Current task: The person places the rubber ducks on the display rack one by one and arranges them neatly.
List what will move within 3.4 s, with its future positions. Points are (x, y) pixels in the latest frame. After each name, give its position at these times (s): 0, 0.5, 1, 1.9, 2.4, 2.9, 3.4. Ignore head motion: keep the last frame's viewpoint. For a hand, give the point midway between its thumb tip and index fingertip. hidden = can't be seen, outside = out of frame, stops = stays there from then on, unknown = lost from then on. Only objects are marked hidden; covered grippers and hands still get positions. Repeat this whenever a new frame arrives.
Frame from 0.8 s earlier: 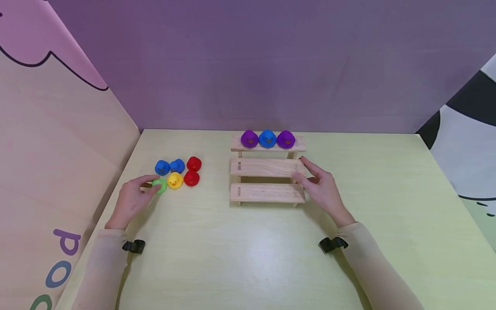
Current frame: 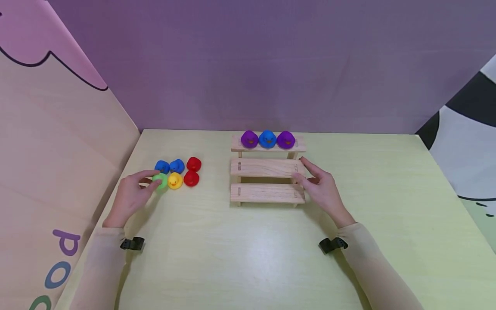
green rubber duck: (160, 183) (163, 176) (173, 173) (193, 170) (205, 166) (221, 162) (237, 161)
left hand: (174, 176) (178, 170) (186, 169) (205, 167) (218, 163) (233, 161) (247, 160)

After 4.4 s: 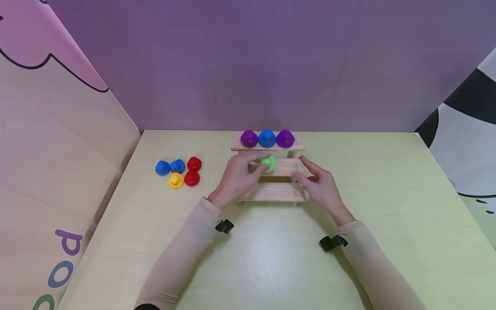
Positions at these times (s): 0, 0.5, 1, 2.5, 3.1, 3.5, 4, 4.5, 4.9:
green rubber duck: (267, 164) (282, 164) stops
left hand: (279, 162) (293, 160) (299, 161) (284, 161) (247, 161) (227, 161) (202, 166) (192, 172) (192, 176)

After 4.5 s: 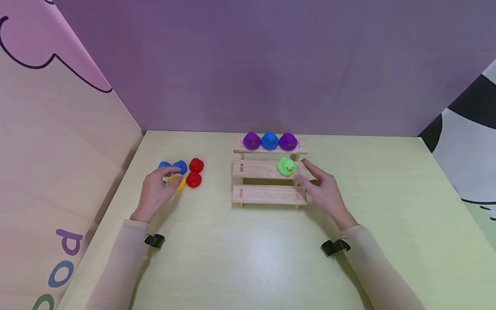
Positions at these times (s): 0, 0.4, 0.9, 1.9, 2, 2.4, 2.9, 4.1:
yellow rubber duck: (178, 182) (178, 182) (178, 182) (184, 178) (185, 177) (193, 175) (209, 171) (245, 165)
left hand: (194, 174) (194, 178) (194, 179) (198, 174) (199, 173) (206, 170) (222, 167) (256, 162)

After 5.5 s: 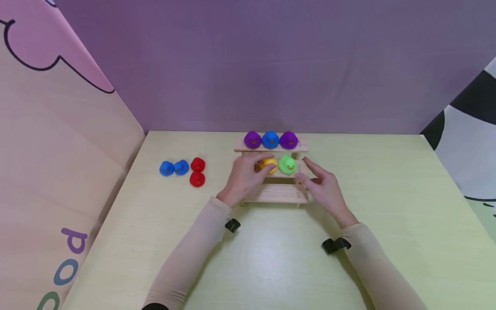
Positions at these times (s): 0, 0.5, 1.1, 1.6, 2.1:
left hand: (283, 162) (283, 162) (280, 162) (268, 163) (253, 164)

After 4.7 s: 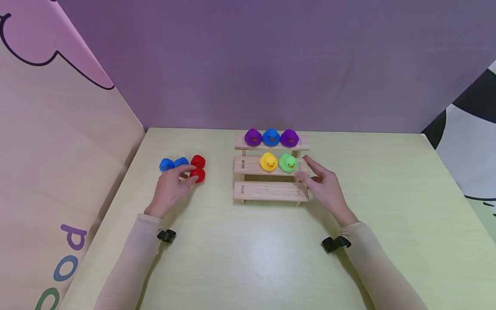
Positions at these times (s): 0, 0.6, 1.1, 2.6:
red rubber duck: (198, 175) (205, 170) (213, 166) (244, 161)
left hand: (208, 172) (215, 168) (223, 164) (252, 159)

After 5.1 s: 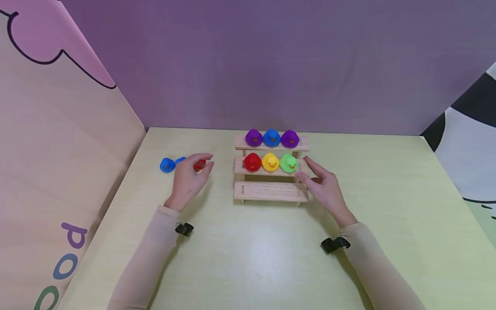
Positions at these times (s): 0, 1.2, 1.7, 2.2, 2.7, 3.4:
left hand: (224, 160) (204, 163) (195, 163) (182, 161) stops

